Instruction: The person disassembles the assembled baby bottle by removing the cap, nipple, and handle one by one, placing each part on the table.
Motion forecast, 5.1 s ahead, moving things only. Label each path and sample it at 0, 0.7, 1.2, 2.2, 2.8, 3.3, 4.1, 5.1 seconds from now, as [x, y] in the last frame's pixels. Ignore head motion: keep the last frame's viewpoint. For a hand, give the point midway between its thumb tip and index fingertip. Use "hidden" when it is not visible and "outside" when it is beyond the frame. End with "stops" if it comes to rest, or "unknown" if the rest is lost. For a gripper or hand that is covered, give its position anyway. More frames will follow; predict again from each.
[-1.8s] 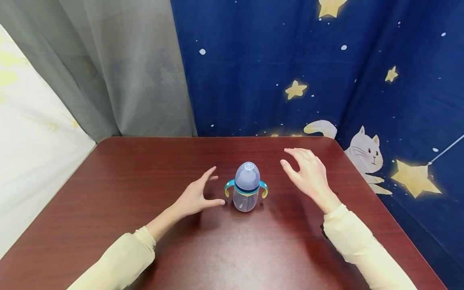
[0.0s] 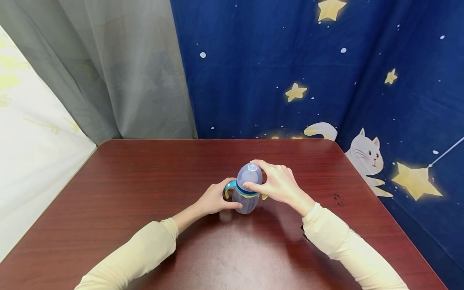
clear baby bottle with turquoise handles: [245, 202] [241, 197] [240, 202] [237, 209] [237, 208] [218, 210] [218, 201] [217, 200]
translucent dome cap: [250, 175] [262, 171] [265, 178] [270, 199] [273, 200] [294, 183] [299, 174] [316, 165]
nipple with dark blue screw ring: [247, 191] [254, 182] [255, 189] [255, 202] [257, 202] [244, 204] [243, 194] [242, 192]
left hand: [236, 193] [238, 196] [240, 203] [236, 211] [234, 212] [216, 211] [215, 204] [215, 203]
right hand: [243, 175] [258, 170] [262, 178] [257, 203] [261, 203] [280, 186] [286, 177] [304, 168]

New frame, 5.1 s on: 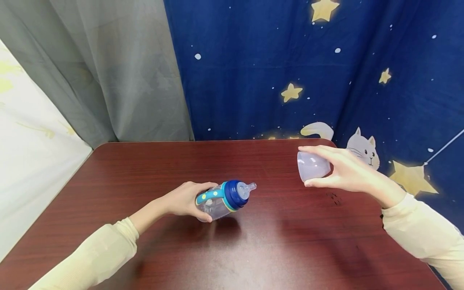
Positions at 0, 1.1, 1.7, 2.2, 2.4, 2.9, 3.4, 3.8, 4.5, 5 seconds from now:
translucent dome cap: [312, 165] [327, 155] [325, 152] [317, 152] [315, 154] [310, 160] [307, 166] [303, 173] [299, 181] [297, 184]
right hand: [300, 168] [317, 158] [317, 154] [310, 154] [307, 156] [302, 162] [300, 169] [297, 175] [294, 183] [292, 187]

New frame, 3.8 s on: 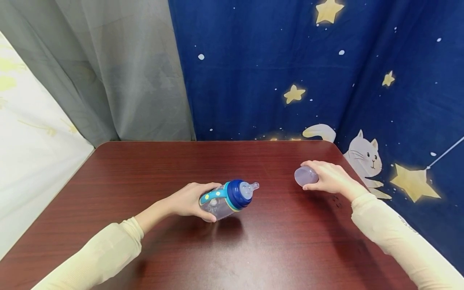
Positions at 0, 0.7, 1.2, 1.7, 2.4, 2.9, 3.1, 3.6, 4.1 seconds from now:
translucent dome cap: [306, 176] [300, 182] [299, 185] [297, 186] [303, 189] stops
right hand: [299, 177] [296, 185] [294, 188] [293, 190] [291, 168] [285, 157] [276, 160] [251, 175] [240, 190]

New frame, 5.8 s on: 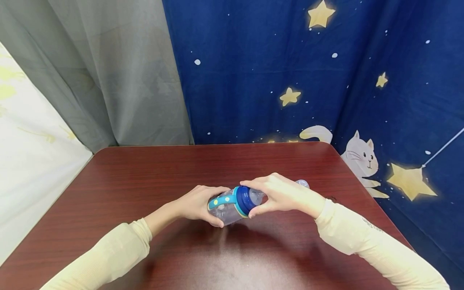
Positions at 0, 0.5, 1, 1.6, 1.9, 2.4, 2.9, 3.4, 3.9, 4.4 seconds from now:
right hand: [240, 200] [242, 202] [243, 204] [243, 207] [243, 206] [241, 200] [242, 202] [242, 206] [245, 208] [246, 208]

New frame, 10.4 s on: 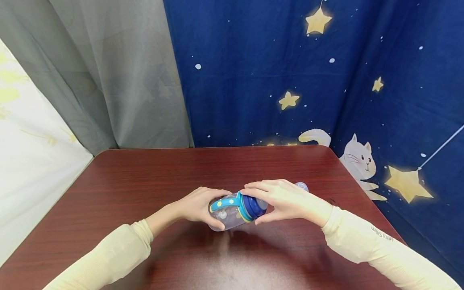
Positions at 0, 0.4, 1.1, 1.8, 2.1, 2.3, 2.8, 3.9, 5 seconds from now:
right hand: [244, 209] [245, 209] [244, 211] [247, 198] [246, 203] [246, 204] [246, 205] [247, 208] [249, 195]

